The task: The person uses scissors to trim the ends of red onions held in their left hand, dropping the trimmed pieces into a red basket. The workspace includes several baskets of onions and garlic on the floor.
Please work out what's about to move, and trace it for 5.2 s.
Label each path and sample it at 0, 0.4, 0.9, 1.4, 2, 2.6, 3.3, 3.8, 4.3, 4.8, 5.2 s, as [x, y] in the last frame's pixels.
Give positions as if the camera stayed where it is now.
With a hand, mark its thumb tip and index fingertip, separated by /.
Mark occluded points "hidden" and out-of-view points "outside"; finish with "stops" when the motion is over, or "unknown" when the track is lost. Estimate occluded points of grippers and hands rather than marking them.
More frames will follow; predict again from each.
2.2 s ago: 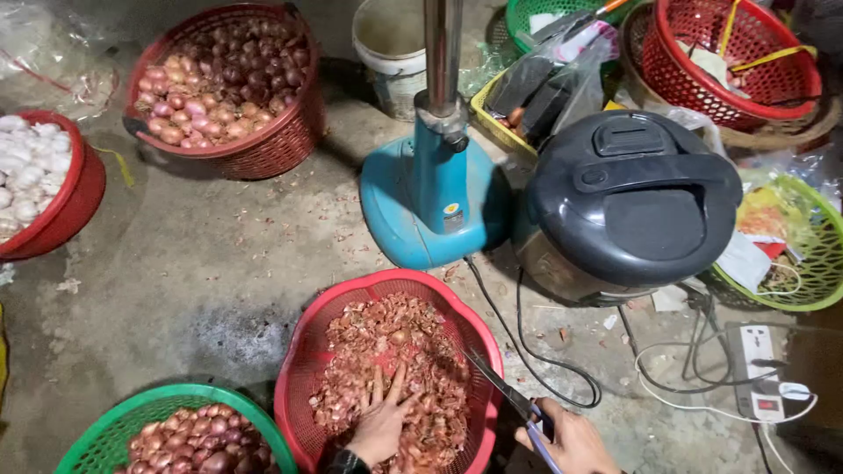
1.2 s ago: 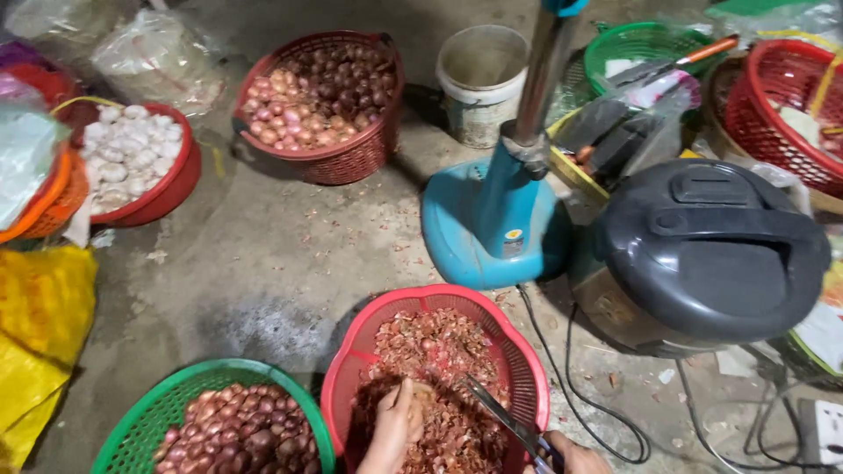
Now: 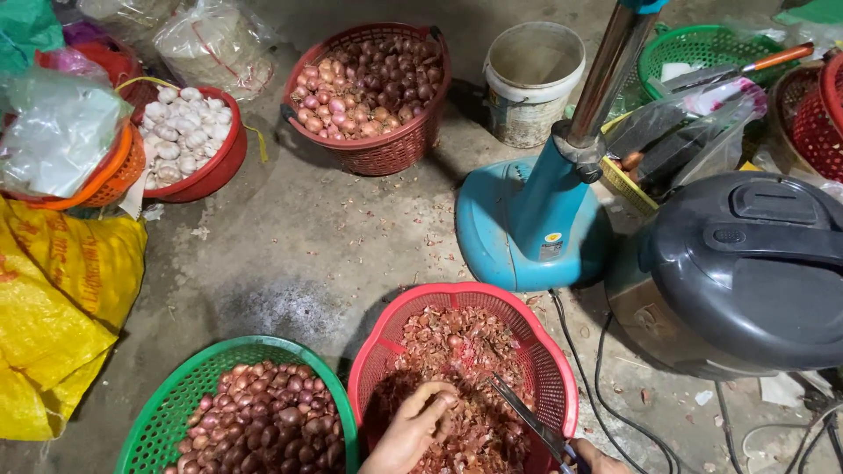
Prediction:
scissors with purple handles: [545, 436] [544, 435] [524, 447] [515, 444] [520, 448] [519, 449] [528, 441] [555, 436] [560, 441] [530, 440] [545, 439]
small red onion: [440, 400] [439, 409] [454, 400] [453, 414] [460, 408] [456, 423] [425, 418] hidden hidden hidden hidden
small red onion: hidden hidden hidden hidden hidden hidden hidden hidden [461, 359] [475, 422] [478, 412]
left hand: [447, 400]/[453, 395] [450, 413]/[455, 408] [448, 411]/[450, 395] [460, 421]/[457, 403] [456, 420]/[459, 397] [463, 426]/[465, 415] [432, 416]/[446, 413] [402, 370]/[413, 360] [470, 368]/[474, 353] [497, 431]/[508, 418] [480, 419]/[486, 411]
right hand: [560, 465]/[562, 463] [559, 463]/[563, 462] outside/[554, 451] outside/[544, 452] outside/[555, 467] outside/[554, 463] [532, 471]/[547, 454] [550, 470]/[575, 461] [553, 470]/[579, 464] outside/[559, 444] outside/[568, 465]

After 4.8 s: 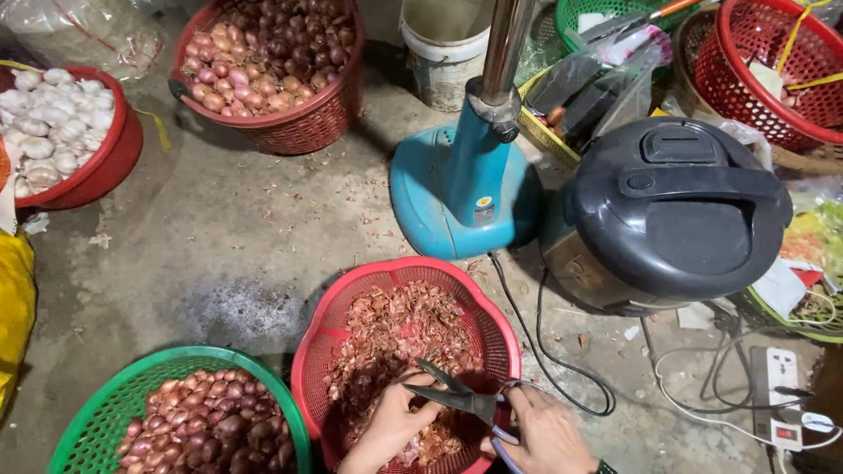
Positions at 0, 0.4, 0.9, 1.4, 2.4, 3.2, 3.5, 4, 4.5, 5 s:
scissors with purple handles: [477, 404] [492, 400] [482, 414] [472, 411] [475, 411] [478, 410] [476, 411] [489, 401] [499, 400] [508, 397]
small red onion: [420, 399] [422, 388] [411, 389] [421, 412] [412, 394] [416, 389] [408, 391] [403, 385] hidden hidden
left hand: [443, 403]/[452, 389] [425, 395]/[431, 386] [406, 398]/[415, 363] [414, 405]/[422, 396] [417, 400]/[413, 387] [417, 400]/[409, 387] [408, 398]/[407, 389] [400, 394]/[409, 378] [296, 413]/[293, 400] [378, 344]/[391, 330]
right hand: [480, 446]/[505, 403] [490, 435]/[515, 420] [487, 453]/[512, 422] [472, 452]/[497, 399] [476, 445]/[512, 426] [483, 441]/[511, 425] [475, 449]/[506, 415] [488, 436]/[512, 417] [495, 434]/[527, 421] [503, 433]/[531, 418]

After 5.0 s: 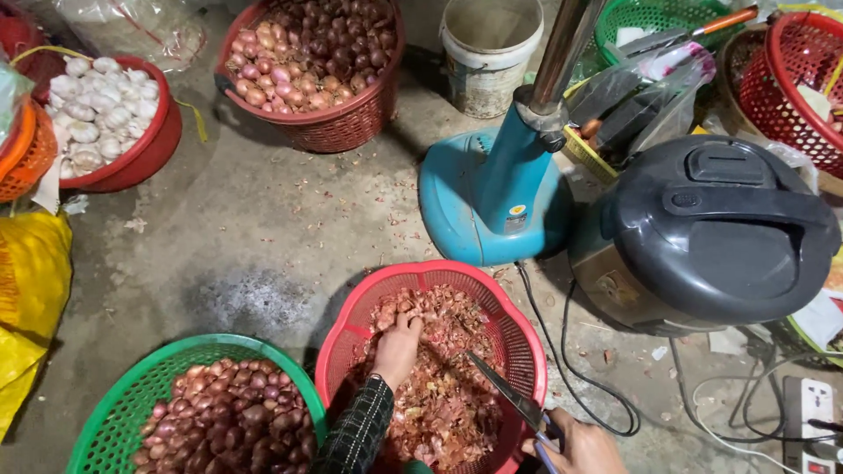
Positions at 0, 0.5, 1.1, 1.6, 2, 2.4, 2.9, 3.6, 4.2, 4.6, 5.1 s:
scissors with purple handles: [529, 409] [519, 415] [494, 417] [492, 419] [505, 414] [507, 417] [494, 421] stops
small red onion: [411, 319] [417, 355] [430, 400] [437, 408] [444, 402] [431, 393] [437, 406] [446, 414] [433, 402] [436, 393] [438, 394]
left hand: [399, 346]/[413, 332] [405, 342]/[434, 342] [450, 409]/[443, 378] [456, 420]/[454, 397] [447, 410]/[457, 398] [418, 390]/[438, 375] [443, 413]/[443, 397] [445, 414]/[450, 410] [434, 405]/[433, 396] [439, 407]/[434, 385] [444, 409]/[434, 388]
right hand: [524, 445]/[552, 432] [515, 449]/[535, 427] [493, 459]/[520, 400] [489, 457]/[520, 414] [499, 451]/[529, 435] [509, 454]/[541, 440] [492, 460]/[524, 420] [495, 462]/[529, 444] [494, 458]/[531, 432] [495, 460]/[528, 420] [499, 453]/[530, 439]

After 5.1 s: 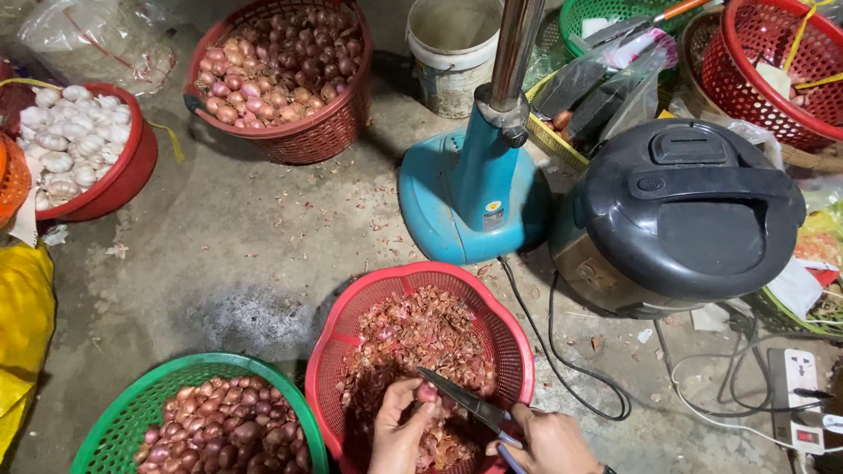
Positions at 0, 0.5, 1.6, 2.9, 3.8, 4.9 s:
scissors with purple handles: [487, 413] [506, 403] [510, 407] [498, 408] [487, 412] [482, 412]
small red onion: hidden hidden [393, 354] [427, 386] [414, 396] [422, 386]
left hand: [432, 408]/[421, 388] [335, 403]/[338, 393] [387, 349]/[384, 338] [414, 400]/[423, 377] [423, 400]/[415, 388] [433, 403]/[418, 377]
right hand: [490, 447]/[521, 430] [503, 439]/[529, 422] [506, 437]/[531, 423] [498, 446]/[531, 422] [489, 452]/[523, 419] [483, 452]/[514, 412]

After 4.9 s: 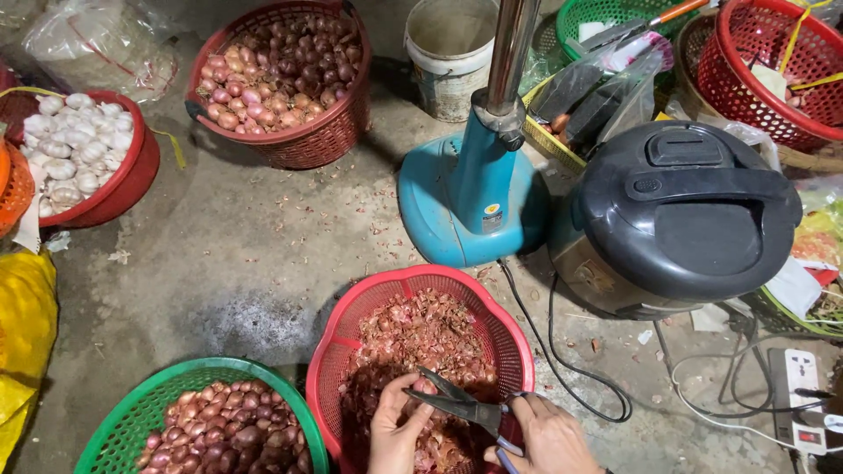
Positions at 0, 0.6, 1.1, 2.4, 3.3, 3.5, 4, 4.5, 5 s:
scissors with purple handles: [483, 415] [497, 408] [486, 421] [500, 407] [476, 414] stops
small red onion: hidden hidden hidden [399, 366] [422, 408] [426, 412] [420, 394] [420, 401] [423, 401]
left hand: [434, 406]/[419, 380] [425, 406]/[416, 381] [429, 405]/[418, 372] [403, 375]/[412, 365] [430, 411]/[436, 388] [426, 411]/[441, 417] [418, 407]/[416, 381] [419, 411]/[418, 392] [422, 416]/[420, 397]
right hand: [484, 455]/[515, 415] [495, 443]/[522, 426] [488, 460]/[518, 425] [502, 443]/[531, 422] [475, 453]/[508, 416] [478, 454]/[512, 426] [488, 454]/[517, 419] [481, 454]/[517, 432] [481, 451]/[515, 430]

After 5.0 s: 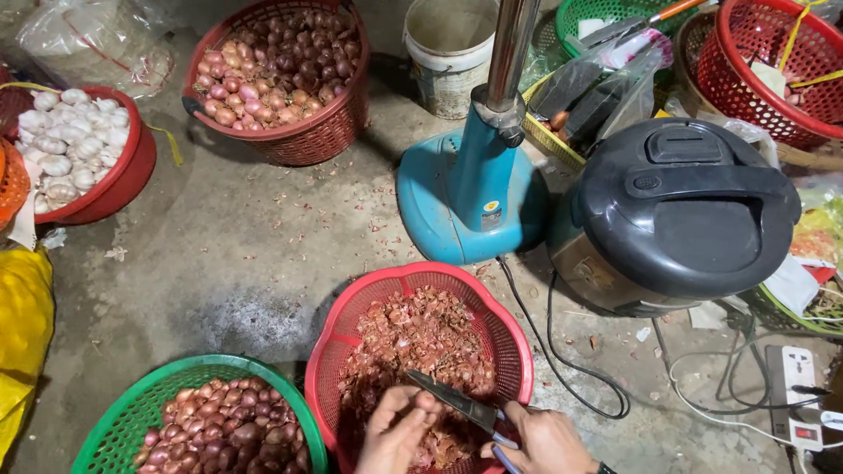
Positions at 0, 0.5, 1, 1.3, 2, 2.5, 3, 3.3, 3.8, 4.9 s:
scissors with purple handles: [481, 415] [505, 397] [513, 398] [520, 401] [493, 412] [483, 411] [500, 407] [489, 415] [482, 408] [497, 409]
small red onion: hidden hidden hidden [413, 329] [418, 367] [419, 388] [414, 388] [416, 387] [419, 393] [419, 384]
left hand: [422, 415]/[420, 397] [403, 354]/[418, 315] [405, 341]/[420, 335] [413, 343]/[417, 319] [415, 381]/[418, 356] [431, 400]/[422, 383] [413, 394]/[416, 386] [402, 391]/[406, 387] [424, 402]/[419, 379] [415, 399]/[415, 371]
right hand: [480, 451]/[515, 430] [502, 432]/[524, 415] [509, 436]/[537, 422] [518, 438]/[547, 423] [499, 450]/[524, 416] [484, 447]/[516, 429] [501, 440]/[523, 417] [490, 453]/[522, 424] [484, 447]/[514, 408] [497, 445]/[522, 420]

